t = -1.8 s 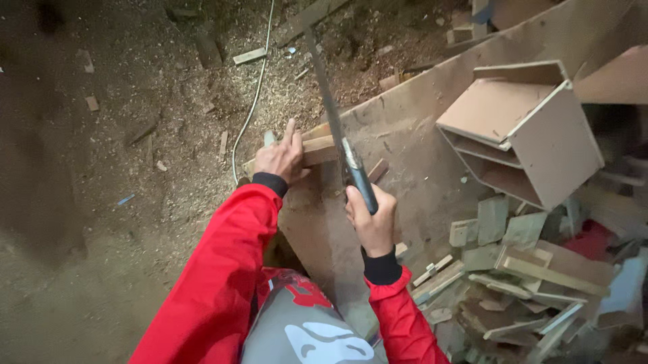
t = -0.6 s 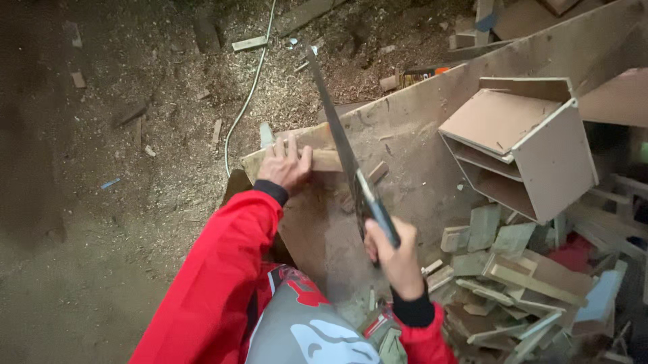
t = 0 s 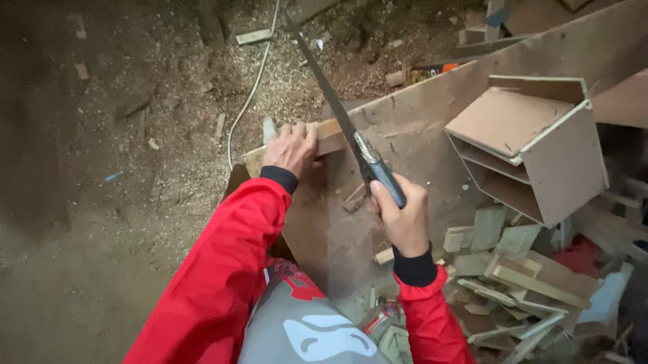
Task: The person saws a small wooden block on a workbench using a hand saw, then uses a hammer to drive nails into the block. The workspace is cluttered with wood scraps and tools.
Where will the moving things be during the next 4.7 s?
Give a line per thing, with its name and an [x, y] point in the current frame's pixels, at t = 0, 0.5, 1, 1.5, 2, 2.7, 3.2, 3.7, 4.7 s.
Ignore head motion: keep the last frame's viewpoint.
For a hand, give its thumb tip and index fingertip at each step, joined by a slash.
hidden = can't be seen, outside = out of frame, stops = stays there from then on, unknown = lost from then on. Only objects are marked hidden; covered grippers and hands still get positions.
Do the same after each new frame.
hand saw with black handle: [347, 126] [355, 143] [376, 180] [378, 195] [351, 160] [339, 140] [335, 138] [335, 138] [342, 157]
small brown wooden block: [309, 145] [309, 143] [304, 141] [302, 138] [305, 147] [296, 139] stops
left hand: [309, 155]/[308, 130] [310, 162]/[305, 138] [298, 139]/[299, 134] [299, 137]/[298, 133] [295, 134]/[296, 128] [292, 137]/[292, 135] [292, 137]/[291, 135] [291, 137]/[291, 133] [285, 135]/[286, 134]
right hand: [379, 193]/[379, 203] [381, 216]/[383, 232] [406, 240]/[403, 249] [404, 249]/[400, 262] [375, 222]/[373, 236] [364, 212]/[365, 234] [363, 202]/[364, 223] [361, 198]/[362, 220] [368, 212]/[368, 233]

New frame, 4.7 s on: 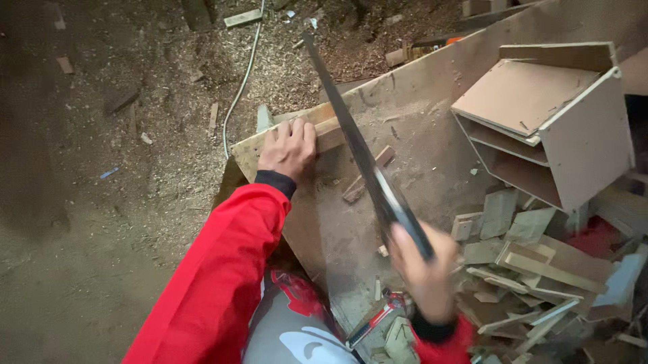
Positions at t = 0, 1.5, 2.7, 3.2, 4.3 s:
hand saw with black handle: [367, 165] [363, 139] [366, 141] [369, 136] [386, 214]
small brown wooden block: [307, 141] [311, 118] [312, 109] [324, 89] [326, 77]
left hand: [299, 134]/[300, 134] [302, 132]/[303, 125] [300, 100]/[304, 89] [308, 84]/[308, 73] [311, 74]/[311, 65]
right hand: [398, 228]/[397, 250] [394, 244]/[394, 249] [393, 222]/[395, 231] [386, 226]/[390, 233] [390, 254]/[391, 260]

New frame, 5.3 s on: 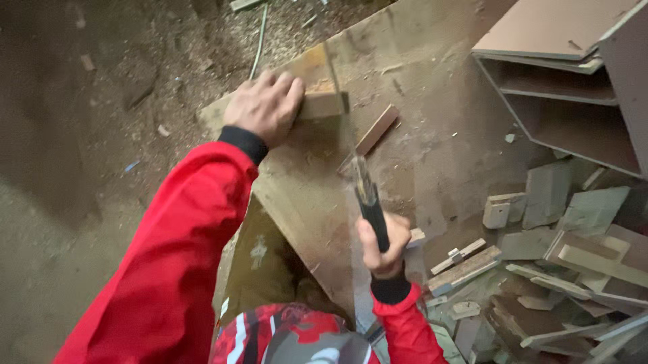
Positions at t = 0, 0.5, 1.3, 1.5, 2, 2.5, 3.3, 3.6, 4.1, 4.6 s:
hand saw with black handle: [352, 136] [343, 174] [349, 152] [344, 145] [342, 148] [346, 161] [343, 148] [340, 161] [340, 154] [349, 147]
small brown wooden block: [298, 105] [300, 133] [308, 99] [302, 93] [298, 101] [299, 98] [299, 102] [304, 97] [307, 100] [310, 99]
left hand: [302, 115]/[293, 92] [294, 102]/[285, 106] [298, 73]/[286, 91] [291, 61]/[287, 63] [320, 105]/[294, 76] [316, 120]/[298, 71] [311, 98]/[301, 76] [312, 95]/[303, 75] [315, 93]/[305, 73] [322, 102]/[306, 71]
right hand: [365, 234]/[367, 240] [353, 262]/[354, 291] [360, 236]/[358, 263] [352, 235]/[353, 249] [345, 228]/[346, 232] [350, 247]/[350, 245] [335, 236]/[332, 240] [334, 245]/[330, 248] [333, 233]/[329, 235] [347, 234]/[341, 244]

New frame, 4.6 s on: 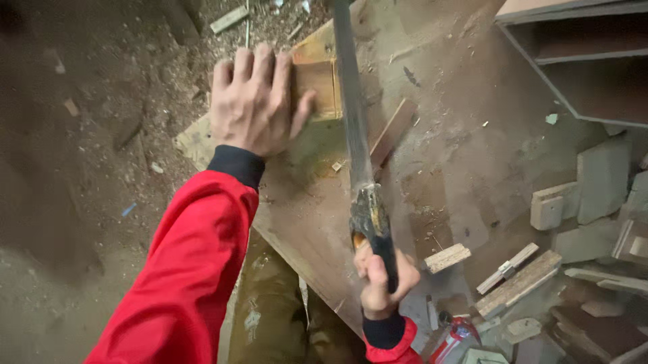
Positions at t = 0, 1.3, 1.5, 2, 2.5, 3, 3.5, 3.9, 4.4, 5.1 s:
hand saw with black handle: [357, 142] [362, 171] stops
small brown wooden block: [283, 93] outside outside outside outside outside stops
red claw hammer: [450, 342] [450, 342] [450, 342] [450, 342] [450, 342] outside outside outside outside outside
left hand: [308, 92]/[278, 53] outside outside outside outside/[355, 363] outside [353, 360]/[368, 342] [364, 361]/[373, 340] outside outside
right hand: [371, 262]/[365, 272] outside outside outside outside outside outside outside outside outside

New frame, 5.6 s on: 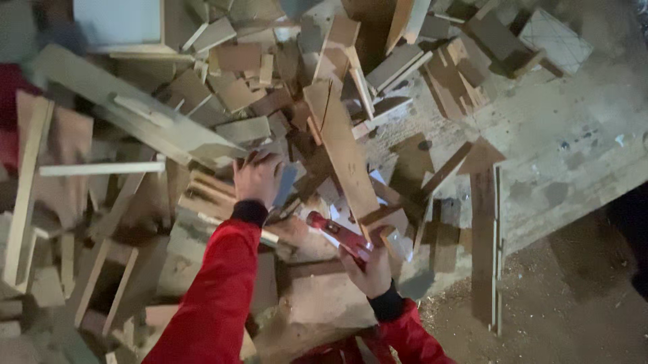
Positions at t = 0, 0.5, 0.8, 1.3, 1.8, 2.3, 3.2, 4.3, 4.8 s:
red claw hammer: [339, 234] [324, 208] [316, 231] [329, 249] [306, 298] outside outside outside outside
left hand: [280, 167]/[278, 161] [284, 163]/[282, 159] [275, 162]/[282, 166] [284, 274]/[277, 260] [282, 352]/[281, 344] outside outside outside outside
right hand: [345, 252]/[346, 245] [333, 227]/[338, 221] [325, 246]/[336, 242] [334, 266]/[342, 262] [316, 315]/[331, 317] outside outside outside outside

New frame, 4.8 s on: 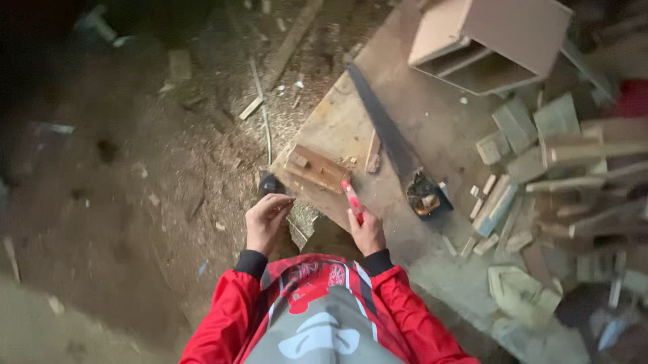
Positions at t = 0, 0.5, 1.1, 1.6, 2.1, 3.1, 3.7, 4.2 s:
small brown wooden block: [318, 169] [282, 155] [284, 144] [283, 139] [282, 146] [284, 137] stops
red claw hammer: [352, 200] [310, 216] [273, 193] [269, 184] [270, 181] [273, 193] [274, 188] [275, 186]
left hand: [288, 210]/[289, 203] [285, 169]/[290, 166] [280, 162]/[286, 158] [277, 157]/[285, 156] [276, 156]/[279, 158] [281, 155]/[290, 152] stops
right hand: [350, 213]/[355, 212] [301, 223]/[305, 229] [260, 210]/[263, 222] [264, 199]/[266, 209] [263, 197]/[266, 209] [266, 207]/[269, 214] [267, 204]/[275, 205] [268, 202]/[270, 210]

